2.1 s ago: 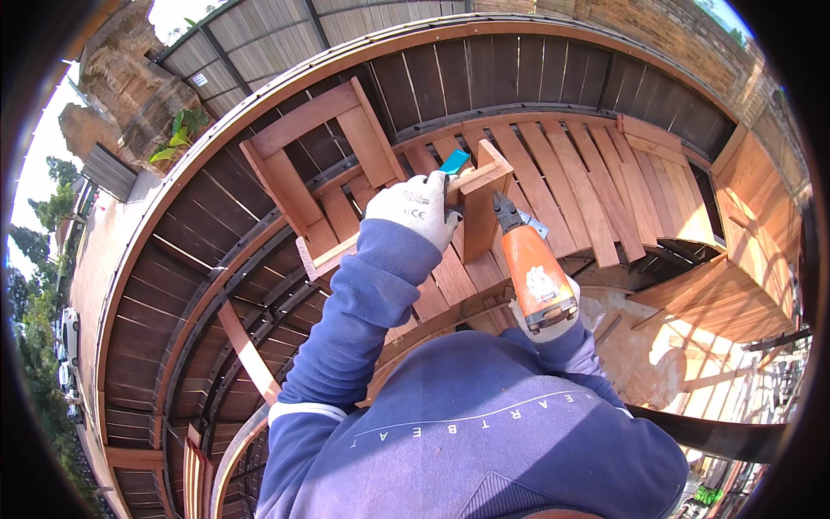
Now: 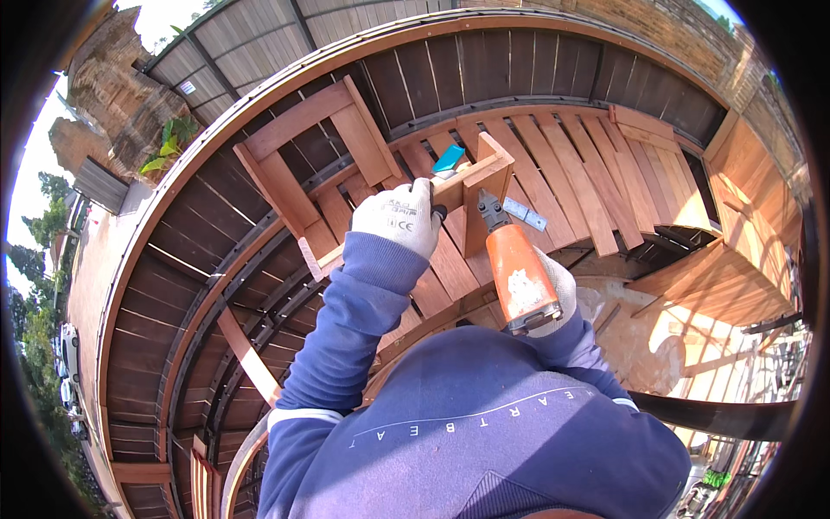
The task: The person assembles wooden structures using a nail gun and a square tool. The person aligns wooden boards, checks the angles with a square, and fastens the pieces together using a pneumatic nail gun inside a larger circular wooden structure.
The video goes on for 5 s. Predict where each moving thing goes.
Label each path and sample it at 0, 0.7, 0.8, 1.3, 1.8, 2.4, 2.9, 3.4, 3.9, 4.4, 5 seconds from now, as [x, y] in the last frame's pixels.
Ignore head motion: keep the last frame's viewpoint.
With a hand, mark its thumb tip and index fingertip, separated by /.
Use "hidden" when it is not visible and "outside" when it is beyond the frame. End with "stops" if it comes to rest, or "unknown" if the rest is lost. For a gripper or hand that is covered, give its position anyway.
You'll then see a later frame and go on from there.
orange pneumatic nail gun: [517, 269] [523, 271] [539, 267] [567, 252] [541, 266] [520, 272] [540, 260] [539, 258] [543, 256] [546, 253] [575, 184]
U-shaped wooden leg frame: [447, 193] [448, 195] [452, 194] [472, 184] [451, 195] [449, 194] [447, 194] [446, 195] [445, 196] [447, 194] [438, 200]
left hand: [434, 213]/[418, 196] [437, 214]/[423, 190] [447, 207]/[432, 178] [472, 196]/[457, 173] [456, 210]/[433, 183] unknown
right hand: [508, 291]/[515, 248] [512, 285]/[520, 247] [525, 282]/[534, 247] [544, 282]/[559, 251] [535, 278]/[538, 243] [517, 283]/[518, 249] [529, 275]/[535, 237] [528, 273]/[534, 234] [534, 269]/[534, 231] [534, 270]/[536, 232] [585, 196]/[582, 165]

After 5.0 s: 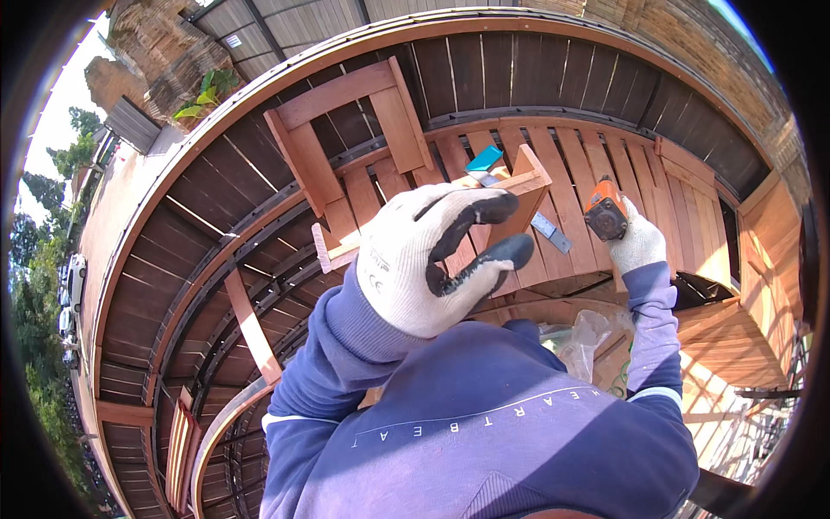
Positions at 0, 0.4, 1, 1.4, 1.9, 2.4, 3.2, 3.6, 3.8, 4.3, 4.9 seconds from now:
orange pneumatic nail gun: [606, 211] [590, 193] [575, 177] [585, 185] stops
metal try square with teal handle: [493, 182] [493, 182] [493, 182] [493, 182] [493, 182] [497, 178] [633, 179] [618, 164] stops
U-shaped wooden leg frame: [473, 189] [473, 189] [473, 189] [442, 238] [429, 228] [374, 172] [472, 149] [506, 157] [499, 158] [515, 157] [528, 136]
U-shaped wooden leg frame: [335, 95] [335, 95] [335, 95] [335, 95] [335, 95] [335, 95] [335, 95] [335, 95] [335, 95] [331, 101] [314, 118]
left hand: [493, 271]/[491, 190] [595, 459]/[672, 364] [284, 236]/[272, 198] [295, 246]/[347, 218] [275, 246]/[319, 251] [242, 253]/[277, 236] [420, 215]/[432, 209] [471, 227]/[469, 212] [464, 237]/[465, 219] [276, 148]/[274, 147] [287, 179]/[262, 172]
right hand: [613, 226]/[617, 193] [593, 192]/[593, 165] [581, 202]/[586, 170] [552, 219]/[559, 177] [535, 229]/[540, 207] [536, 220]/[533, 196] [638, 200]/[640, 191] [602, 182]/[615, 152] [517, 229]/[545, 154] [472, 254]/[509, 185] [521, 241]/[520, 168]

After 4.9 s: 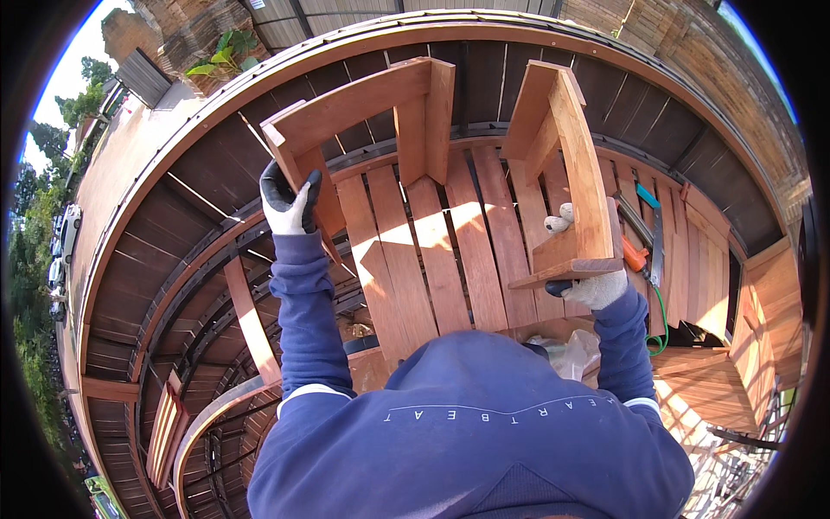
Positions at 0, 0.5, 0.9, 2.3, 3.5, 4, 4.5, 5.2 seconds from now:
U-shaped wooden leg frame: [581, 175] [547, 157] [547, 159] [543, 160] [556, 160] [556, 162] [549, 164] [577, 162]
U-shaped wooden leg frame: [353, 105] [316, 158] [334, 189] [329, 197] [320, 202] [331, 199] stops
left hand: [315, 172]/[285, 160] [347, 239]/[283, 246] [387, 273]/[317, 277] [395, 308]/[358, 261] [368, 320]/[344, 282] [344, 325]/[331, 304] [515, 293]/[492, 235] [539, 273]/[544, 248]
right hand: [561, 291]/[570, 209] [554, 265]/[544, 191] [548, 273]/[541, 199] [522, 282]/[530, 217] [511, 281]/[527, 238] [512, 281]/[531, 235] [508, 278]/[533, 217] [539, 279]/[543, 221]

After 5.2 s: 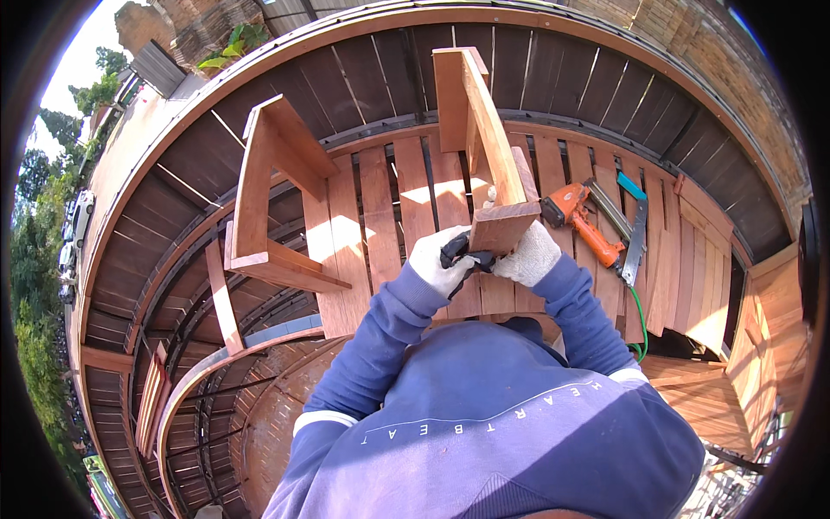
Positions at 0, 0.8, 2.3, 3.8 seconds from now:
U-shaped wooden leg frame: [489, 134] [506, 134] stops
U-shaped wooden leg frame: [254, 184] [254, 184] [256, 190] [340, 165]
short wooden plank: hidden hidden [678, 244] [639, 165]
left hand: [472, 260]/[480, 234] [489, 265]/[491, 237] [247, 279]/[245, 251] [341, 266]/[343, 220]
right hand: [479, 268]/[485, 207] [501, 269]/[501, 220] [668, 272]/[691, 259] [650, 247]/[674, 177]

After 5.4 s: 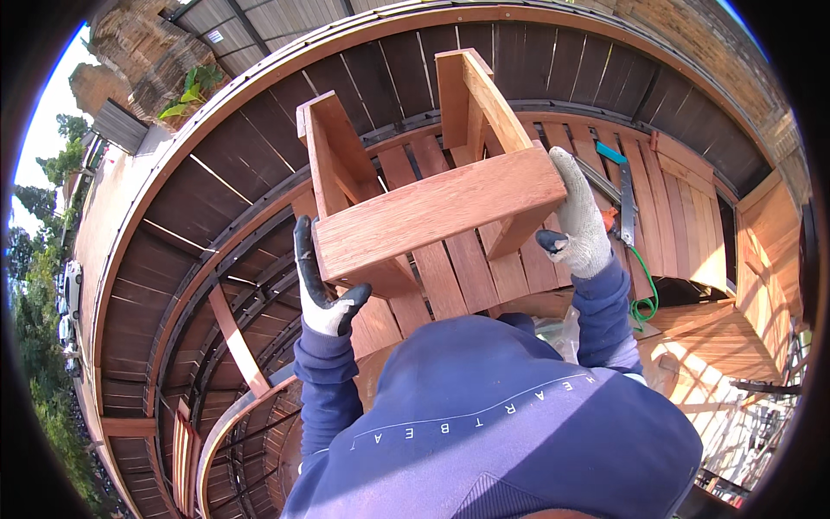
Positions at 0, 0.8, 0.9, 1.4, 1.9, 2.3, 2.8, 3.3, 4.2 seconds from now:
left hand: [373, 287]/[303, 222] [402, 270]/[329, 216] [393, 276]/[322, 216] [360, 274]/[313, 209] [361, 276]/[318, 213] unknown
right hand: [532, 237]/[560, 153] [521, 224]/[530, 167] [522, 227]/[535, 162] [557, 199]/[562, 154] [556, 201]/[562, 154] [560, 198]/[562, 154] [565, 191]/[563, 149] [564, 187]/[562, 144] [501, 237]/[516, 150]

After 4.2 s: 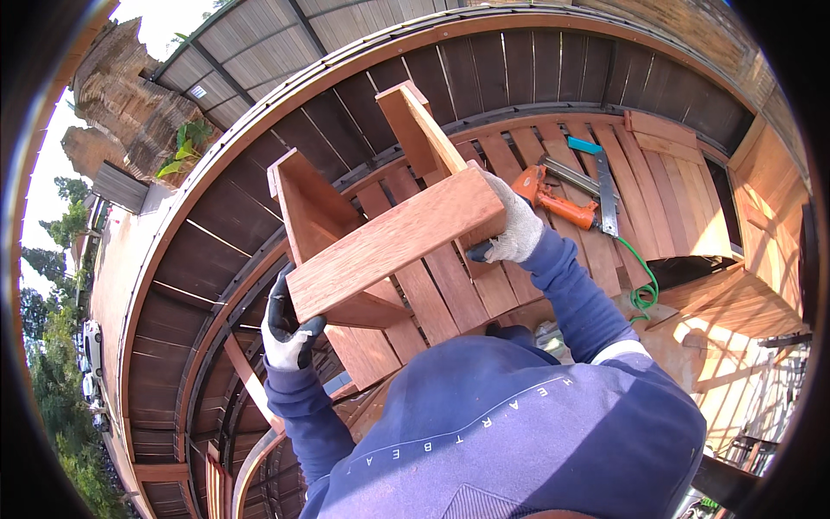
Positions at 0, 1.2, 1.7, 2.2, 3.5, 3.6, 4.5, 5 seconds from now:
short wooden plank: [396, 243] [395, 243] [394, 244] [393, 244] [430, 230] [429, 231] [390, 248] [390, 250]
left hand: [320, 318]/[287, 270] [314, 321]/[285, 271] [315, 323]/[285, 273] [313, 327]/[276, 270] [460, 264]/[443, 178] [461, 263]/[442, 178] [471, 245]/[449, 172] [471, 241]/[453, 170]
right hand: [470, 257]/[471, 169] [473, 273]/[472, 184] [478, 272]/[474, 181] [481, 276]/[471, 181] [478, 280]/[467, 195] [477, 278]/[467, 194] [472, 272]/[463, 194] [472, 269]/[464, 190]

